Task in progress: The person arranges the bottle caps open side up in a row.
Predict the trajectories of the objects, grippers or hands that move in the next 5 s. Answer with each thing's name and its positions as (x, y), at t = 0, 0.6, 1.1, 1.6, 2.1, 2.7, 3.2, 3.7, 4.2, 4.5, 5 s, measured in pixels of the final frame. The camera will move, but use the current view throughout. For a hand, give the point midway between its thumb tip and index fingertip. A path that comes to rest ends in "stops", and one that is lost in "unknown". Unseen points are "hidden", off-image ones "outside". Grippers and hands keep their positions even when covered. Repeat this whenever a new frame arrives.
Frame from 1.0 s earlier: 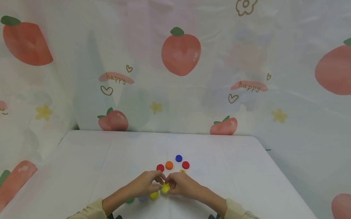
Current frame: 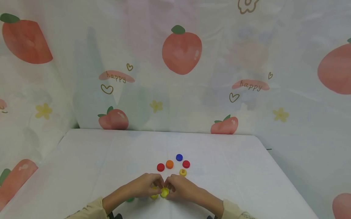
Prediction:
red bottle cap: (161, 167) (161, 167) (161, 167) (161, 167) (161, 167) (160, 165) (159, 163) (165, 160) (170, 161) (170, 166) (174, 179)
left hand: (170, 189) (166, 173) (164, 165) (165, 166) (165, 169) (165, 165) (166, 160) (170, 158) (173, 159) (175, 164) (179, 173)
right hand: (171, 191) (173, 178) (172, 163) (169, 165) (169, 167) (167, 165) (168, 163) (172, 161) (176, 162) (178, 164) (180, 179)

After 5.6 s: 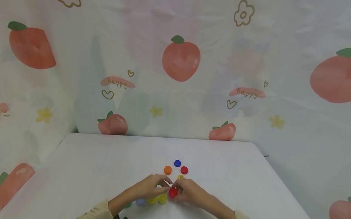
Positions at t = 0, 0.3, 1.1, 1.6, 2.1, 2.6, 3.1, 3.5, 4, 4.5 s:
orange bottle cap: (168, 170) (168, 170) (168, 170) (168, 170) (168, 170) (168, 169) (168, 169) (167, 168) (168, 162) (172, 160)
left hand: (177, 187) (176, 190) (175, 189) (169, 172) (171, 170) (172, 170) (172, 170) (172, 167) (174, 162) (178, 159)
right hand: (179, 193) (178, 196) (178, 196) (177, 176) (177, 168) (176, 171) (175, 171) (174, 169) (175, 161) (179, 162)

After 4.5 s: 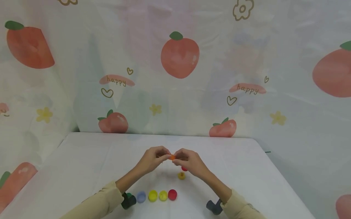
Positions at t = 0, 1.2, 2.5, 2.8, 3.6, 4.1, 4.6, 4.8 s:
orange bottle cap: (172, 158) (183, 187) (183, 196) stops
left hand: (178, 157) (184, 184) (184, 197) (184, 197) (179, 163) (180, 157) stops
right hand: (180, 160) (190, 189) (188, 195) (188, 196) (193, 164) (187, 157) (185, 159) (185, 160)

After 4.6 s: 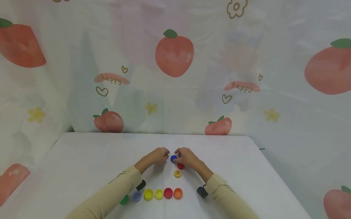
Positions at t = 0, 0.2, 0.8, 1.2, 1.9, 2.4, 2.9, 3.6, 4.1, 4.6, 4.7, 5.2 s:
dark blue bottle cap: (174, 159) (174, 159) (172, 156) (172, 150) (177, 145) (181, 161) (187, 180) (187, 191) stops
left hand: (175, 155) (176, 156) (176, 155) (177, 149) (181, 146) (184, 161) (190, 179) (192, 190) (191, 190) (181, 169) (180, 170) (180, 175)
right hand: (180, 157) (180, 158) (179, 156) (178, 150) (183, 148) (188, 161) (193, 181) (194, 191) (194, 193) (191, 175) (189, 174) (185, 173)

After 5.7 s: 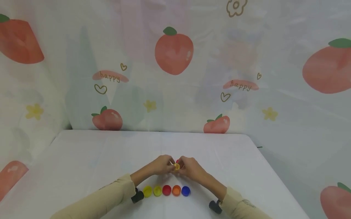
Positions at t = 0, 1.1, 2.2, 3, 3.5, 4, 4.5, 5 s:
yellow printed bottle cap: (177, 167) (193, 164) (196, 190) stops
red bottle cap: (178, 161) (178, 161) (178, 161) (178, 161) (178, 161) (180, 161) (182, 150) (189, 149)
left hand: (182, 166) (198, 164) (199, 188) (190, 173) (184, 159) (183, 162) (187, 152) (193, 151)
right hand: (183, 168) (201, 169) (202, 190) (200, 184) (189, 163) (185, 163) (188, 153) (195, 149)

